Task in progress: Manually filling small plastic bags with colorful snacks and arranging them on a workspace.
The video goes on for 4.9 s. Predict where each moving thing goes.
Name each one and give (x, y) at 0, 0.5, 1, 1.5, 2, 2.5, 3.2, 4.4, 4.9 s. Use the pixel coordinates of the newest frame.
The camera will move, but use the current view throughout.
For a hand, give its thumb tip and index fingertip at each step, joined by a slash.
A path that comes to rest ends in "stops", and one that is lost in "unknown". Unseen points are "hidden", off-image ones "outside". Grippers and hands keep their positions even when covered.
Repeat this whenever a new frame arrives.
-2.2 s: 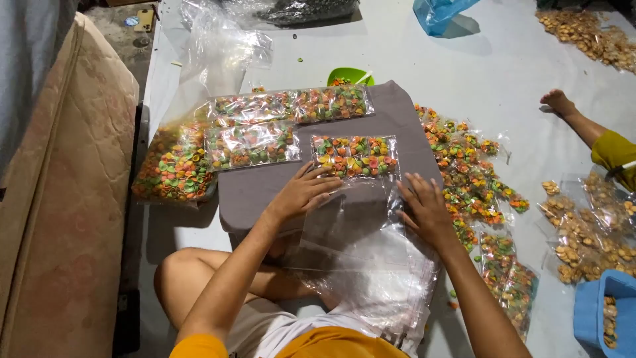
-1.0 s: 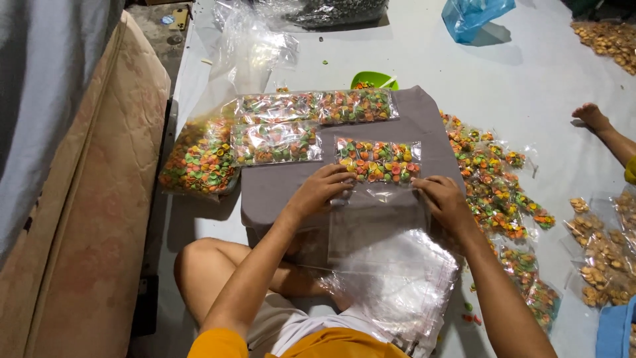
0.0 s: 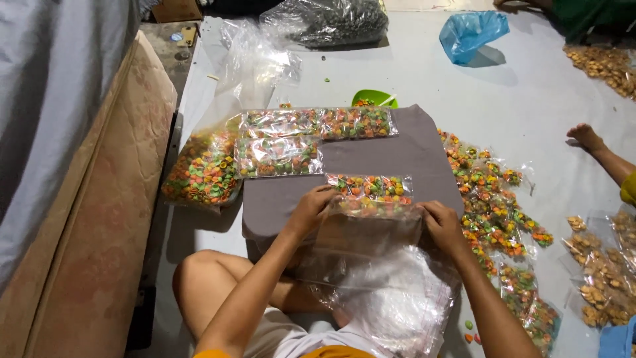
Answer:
clear bag of colorful snack packets: (370, 194) (368, 198) (369, 195) (370, 192) (372, 194) (372, 197) (369, 180) (362, 192) (355, 193)
left hand: (335, 202)/(341, 197) (339, 187)/(340, 189) (342, 184)/(338, 184) (332, 179)/(331, 166) (339, 180)/(333, 177) (337, 178)/(337, 172) (335, 181)/(336, 178) (321, 196)/(317, 175) (322, 202)/(329, 191)
right hand: (421, 210)/(413, 208) (411, 211)/(407, 195) (414, 191)/(410, 190) (408, 188)/(410, 189) (401, 187)/(409, 178) (406, 184)/(407, 184) (413, 187)/(403, 179) (407, 201)/(402, 194) (379, 206)/(382, 190)

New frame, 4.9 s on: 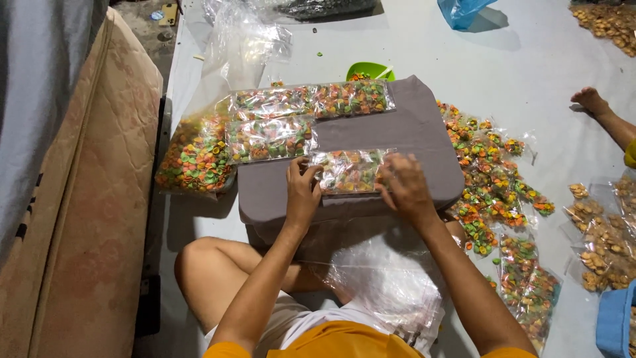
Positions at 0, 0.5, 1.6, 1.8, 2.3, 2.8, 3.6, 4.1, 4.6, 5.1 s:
clear bag of colorful snack packets: (351, 172) (354, 169) (354, 159) (360, 152) (359, 149) (361, 134) (352, 132) stops
left hand: (317, 183)/(323, 171) (355, 200)/(362, 172) (329, 171)/(337, 155) (334, 156)/(332, 147) (340, 167)/(329, 143) (336, 139)/(314, 108) (359, 158)/(349, 132) (355, 155)/(347, 133) (355, 156)/(344, 129) (354, 157)/(343, 129)
right hand: (376, 184)/(379, 167) (367, 195)/(364, 168) (386, 169)/(376, 155) (397, 157)/(387, 150) (397, 160)/(397, 153) (395, 132)/(400, 126) (386, 131)/(388, 119) (354, 137)/(361, 117) (352, 138)/(355, 116) (351, 138)/(353, 120)

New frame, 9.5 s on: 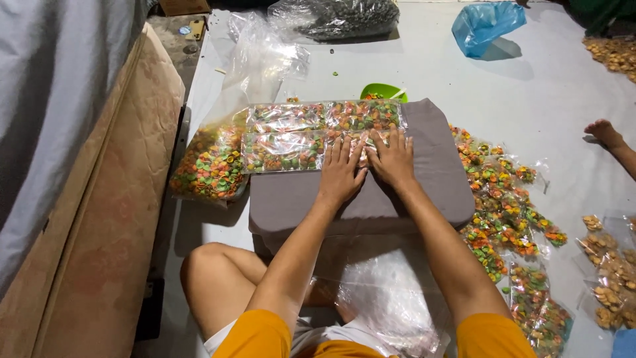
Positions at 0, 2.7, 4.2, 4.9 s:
left hand: (367, 170)/(362, 143) (369, 164)/(362, 142) (341, 271)/(343, 262) (339, 257)/(333, 229)
right hand: (365, 150)/(372, 131) outside (438, 261)/(435, 254) (484, 235)/(476, 230)

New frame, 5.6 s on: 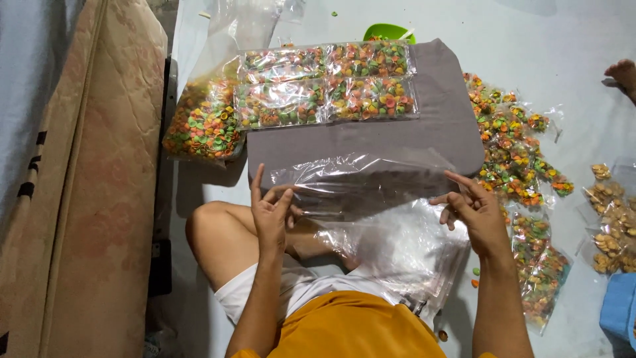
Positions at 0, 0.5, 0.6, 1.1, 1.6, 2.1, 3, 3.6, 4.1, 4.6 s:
empty clear plastic bag: (370, 189) (363, 213) (357, 213) (342, 204) (368, 184) (343, 143) (345, 150) (358, 154) stops
small colorful snack packet: hidden hidden hidden hidden hidden hidden hidden hidden (514, 165) (525, 177)
left hand: (287, 192)/(257, 168) (287, 216)/(286, 203) (285, 219)/(287, 213) (250, 223)/(259, 210) (256, 235)/(255, 206) (279, 179)/(280, 162) (413, 161)/(389, 153) (406, 166)/(383, 161) stops
right hand: (452, 195)/(450, 171) (435, 204)/(430, 185) (433, 210)/(427, 188) (443, 191)/(435, 184) (524, 145)/(482, 145) (426, 112)/(419, 103) (413, 129)/(416, 116) (480, 136)/(478, 134) (496, 166)/(514, 164) (524, 177)/(534, 173)

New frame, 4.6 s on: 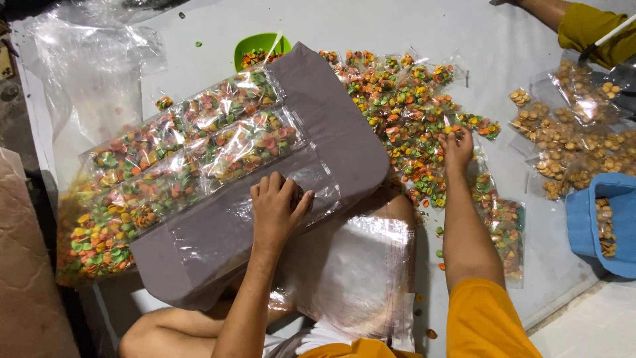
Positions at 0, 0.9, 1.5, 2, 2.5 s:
empty clear plastic bag: (252, 217) (241, 231) stops
small colorful snack packet: (454, 132) (384, 189) (294, 277) (283, 295) (280, 296)
left hand: (314, 194)/(291, 201) (317, 222)/(310, 205) (284, 269)/(293, 265) (267, 279)/(280, 278) (270, 284)/(279, 281)
right hand: (453, 132)/(461, 124) (403, 182)/(392, 178) (343, 263)/(336, 238) (438, 262)/(448, 238) (453, 258)/(456, 244)

